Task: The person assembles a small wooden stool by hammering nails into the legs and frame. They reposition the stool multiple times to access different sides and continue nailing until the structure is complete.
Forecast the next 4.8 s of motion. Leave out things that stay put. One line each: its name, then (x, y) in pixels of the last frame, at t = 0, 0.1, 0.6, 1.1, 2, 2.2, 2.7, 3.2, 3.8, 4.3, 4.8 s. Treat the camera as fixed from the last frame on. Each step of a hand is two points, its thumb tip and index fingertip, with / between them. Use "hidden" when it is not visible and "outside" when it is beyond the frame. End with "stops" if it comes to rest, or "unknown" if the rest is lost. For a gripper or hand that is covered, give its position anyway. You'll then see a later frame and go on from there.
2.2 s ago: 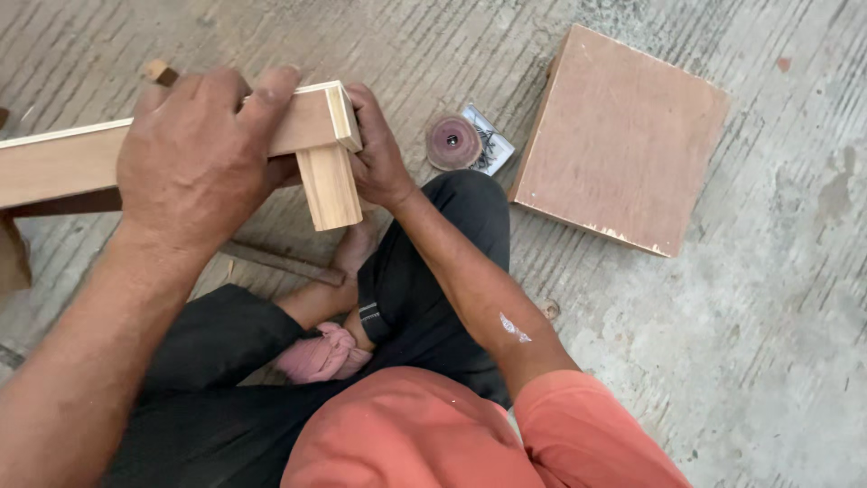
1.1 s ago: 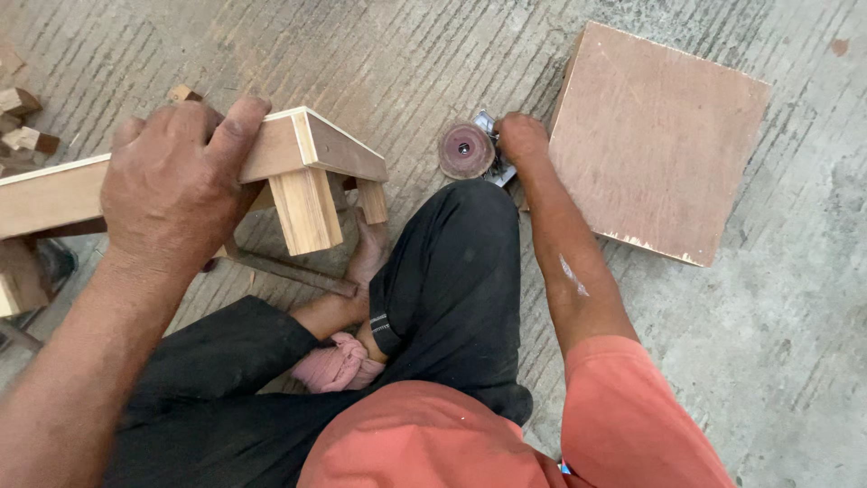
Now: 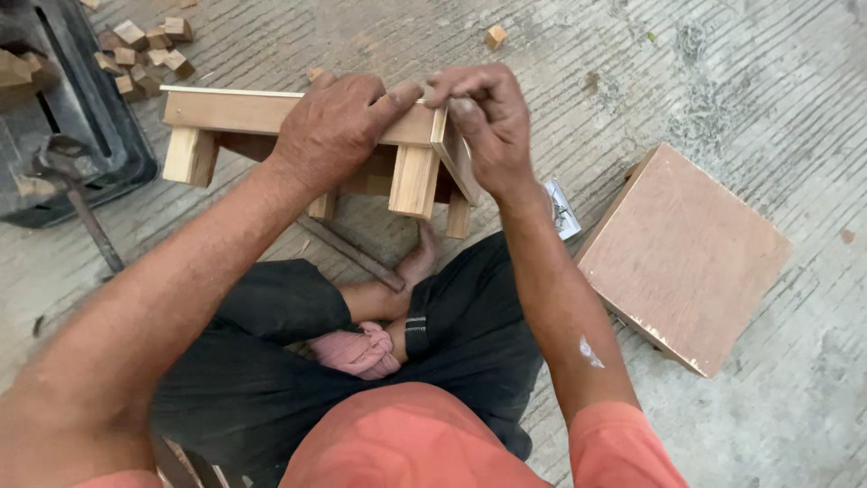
small wooden stool with pale legs: (325, 156) (340, 162) (425, 121) (511, 112) (680, 87) (694, 79) (665, 139) (593, 242) (508, 332) (514, 379) outside
wooden-handled hammer: (341, 245) (341, 245) (341, 245) (341, 245) (341, 245) (341, 245) (341, 245) (468, 297) (442, 343) (462, 393) (391, 420)
long wooden support block: hidden hidden (565, 227) (565, 227) outside outside (339, 393) stops
small metal nail: (444, 92) (451, 94) (768, 23) outside outside outside outside outside outside outside outside
left hand: (380, 113)/(413, 87) (406, 109)/(440, 81) (561, 52)/(601, 17) (637, 41)/outside outside/(852, 71) outside (579, 222)/(555, 197) (525, 334)/(469, 324) (472, 430)/(458, 402) outside/(445, 484) unknown
right hand: (459, 106)/(460, 102) (459, 91)/(458, 85) (693, 47)/(692, 34) (850, 26)/(841, 9) outside outside outside outside (849, 276)/(834, 268) outside (683, 479)/outside

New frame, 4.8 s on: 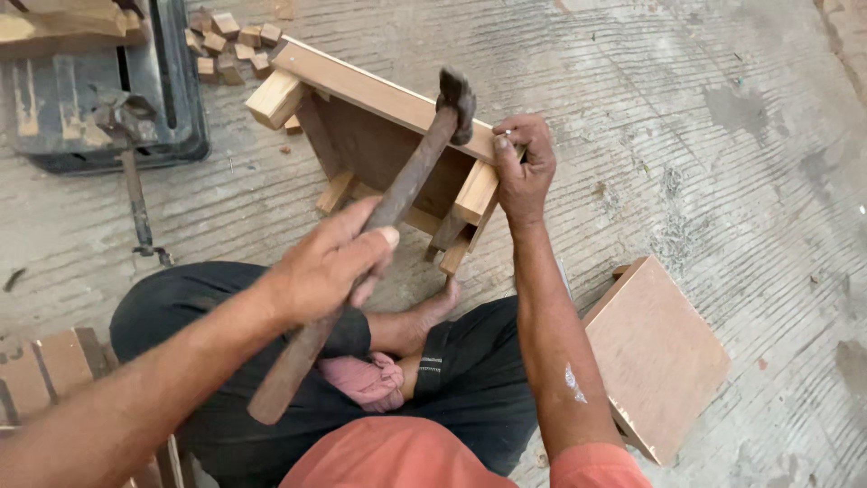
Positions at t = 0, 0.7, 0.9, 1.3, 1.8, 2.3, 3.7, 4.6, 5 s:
small wooden stool with pale legs: (382, 152) (255, 89) (253, 70) (245, 44) (281, 52) (263, 58) (149, 35) (95, 35) (73, 31)
wooden-handled hammer: (373, 230) hidden hidden outside outside outside outside outside outside
small metal nail: (507, 134) (394, 70) (361, 52) outside stops
left hand: (390, 234)/(407, 212) (213, 78)/(260, 92) (192, 63)/(243, 76) (207, 70)/(239, 86) (234, 63)/(270, 69) outside (72, 52)/(102, 81) outside outside
right hand: (501, 138)/(504, 142) (371, 78)/(381, 89) (366, 68)/(374, 72) (367, 67)/(416, 8) (394, 79)/(403, 60) (372, 82)/(386, 63) (253, 61)/(284, 45) (192, 60)/(233, 48) (170, 51)/(216, 42)

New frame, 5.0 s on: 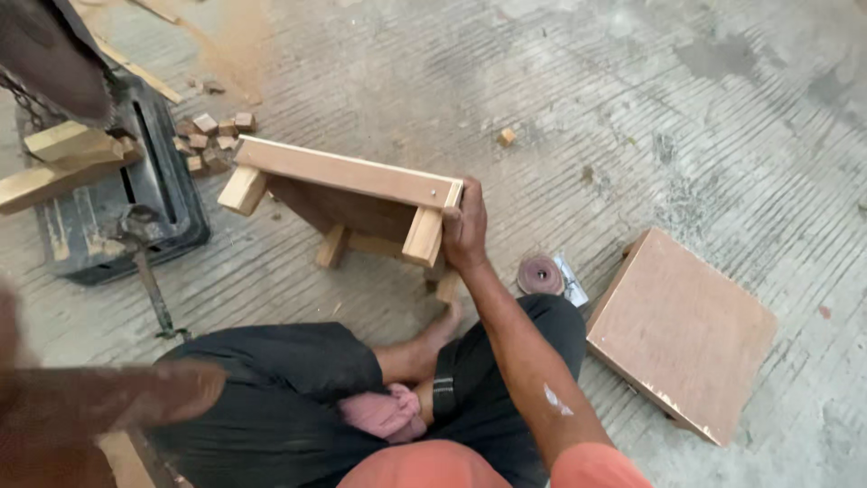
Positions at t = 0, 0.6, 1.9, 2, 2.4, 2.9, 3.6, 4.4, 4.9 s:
small wooden stool with pale legs: (349, 207) (317, 208) (315, 203) (318, 204) (326, 203) (331, 193) (349, 201) (383, 172) (380, 163)
wooden-handled hammer: (81, 400) (52, 351) (261, 190) (221, 150) (289, 196) (278, 287) (368, 358) (434, 319) (434, 319)
long wooden support block: (433, 275) (433, 275) (433, 275) (433, 275) (433, 275) (433, 275) (433, 275) (475, 214) (425, 206)
left hand: (174, 294)/(227, 250) (157, 314)/(225, 288) (240, 244)/(258, 225) (215, 233)/(246, 199) (276, 255)/(287, 234) (287, 289)/(294, 305) (378, 359)/(375, 371) (465, 222)/(440, 206) (464, 197)/(441, 171)
right hand: (450, 205)/(453, 178) (410, 214)/(416, 186) (402, 214)/(410, 185) (406, 212)/(414, 185) (411, 210)/(418, 184) (417, 203)/(424, 174) (442, 223)/(446, 194) (476, 233)/(485, 193) (436, 144)/(436, 79)

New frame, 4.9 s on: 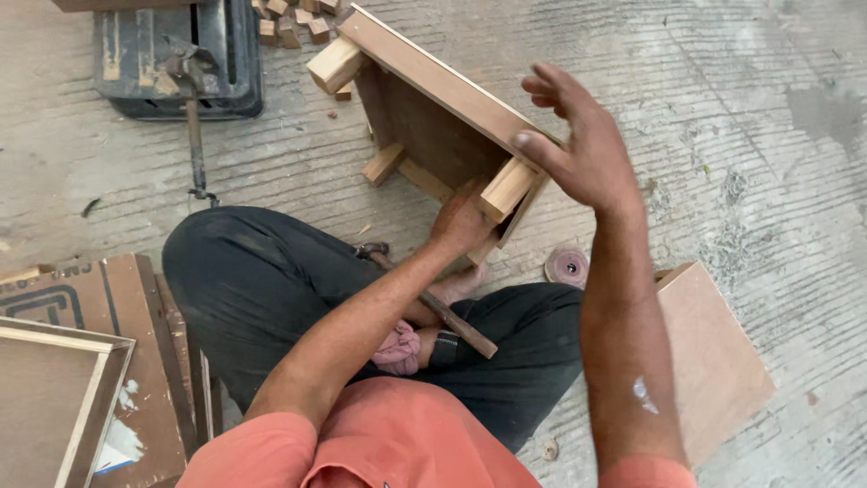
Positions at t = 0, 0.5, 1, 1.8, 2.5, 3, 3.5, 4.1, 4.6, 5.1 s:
small wooden stool with pale legs: (433, 129) (437, 130) (579, 156) (566, 199) (616, 259) (631, 292) (645, 292) (655, 237) (601, 204) (609, 197)
long wooden support block: (477, 217) (480, 212) (480, 187) (412, 215) (442, 246) (508, 283) (524, 283) (476, 302) (528, 217) (533, 184)
left hand: (511, 199)/(497, 161) (509, 216)/(499, 202) (502, 212)/(486, 166) (451, 232)/(434, 201) (485, 263)/(468, 207) (526, 295)/(525, 239) (533, 293)/(531, 241) (489, 291)/(485, 252) (538, 220)/(516, 183) (546, 177)/(506, 149)
right hand: (510, 139)/(539, 59) (451, 89)/(424, 17) (689, 181)/(777, 127) (656, 223)/(686, 203) (689, 284)/(716, 261) (685, 320)/(711, 303) (740, 329)/(791, 281) (706, 205)/(708, 157) (648, 183)/(653, 128) (640, 181)/(643, 125)

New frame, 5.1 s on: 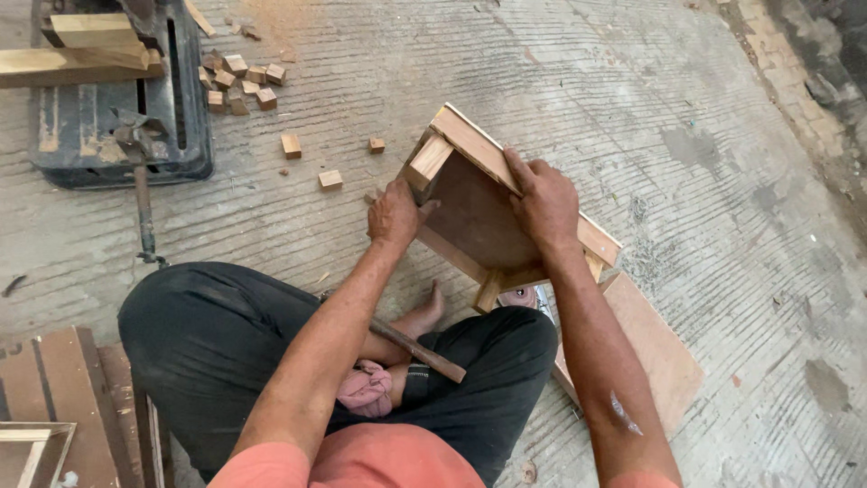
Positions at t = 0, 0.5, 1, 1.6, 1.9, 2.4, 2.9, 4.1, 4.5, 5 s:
small wooden stool with pale legs: (494, 210) (513, 216) (525, 226) (522, 228) (536, 233) (543, 226) (513, 214) (556, 215) (543, 207) (537, 194)
long wooden support block: (421, 201) (425, 210) (424, 235) (437, 228) (458, 228) (487, 221) (466, 211) hidden hidden hidden
small metal nail: hidden hidden hidden hidden hidden hidden hidden (626, 272) (629, 229) (589, 185)
left hand: (444, 200)/(407, 180) (456, 202)/(412, 212) (449, 230)/(412, 217) (472, 201)/(454, 164) (494, 207)/(480, 170) (510, 205)/(516, 173) (483, 191)/(488, 166) (513, 189)/(506, 147) (502, 171)/(495, 135) (494, 171)/(493, 124)
right hand: (516, 195)/(507, 150) (523, 190)/(510, 151) (546, 204)/(534, 167) (548, 227)/(549, 184) (663, 250)/(678, 238) (596, 300)/(594, 299) (586, 291)/(577, 286) (622, 270)/(625, 266) (625, 231)/(627, 225) (585, 191)/(586, 180)

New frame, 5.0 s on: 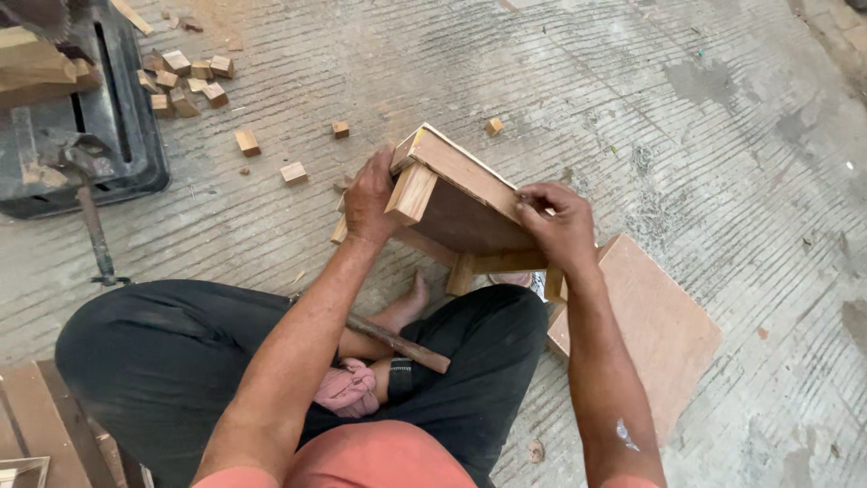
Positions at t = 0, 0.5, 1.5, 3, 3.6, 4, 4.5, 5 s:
small wooden stool with pale legs: (461, 217) (462, 213) (466, 214) (516, 219) (515, 219) stops
wooden-handled hammer: (377, 333) (377, 333) (377, 336) (305, 222) (391, 218) (380, 221) (392, 226) (366, 224)
small metal nail: (523, 199) (456, 138) (458, 151) (465, 143) (463, 141) (463, 143) stops
left hand: (409, 190)/(390, 137) (408, 183)/(392, 135) (360, 295)/(341, 295) (335, 249)/(342, 202) (445, 200)/(442, 169) (435, 200)/(441, 180) (456, 203)/(463, 175) (412, 206)/(408, 177)
right hand: (519, 207)/(519, 193) (452, 144)/(450, 138) (454, 159)/(456, 151) (463, 151)/(467, 144) (460, 150)/(469, 146) (457, 154)/(468, 154) (456, 158)/(469, 159) (467, 180)/(472, 129)

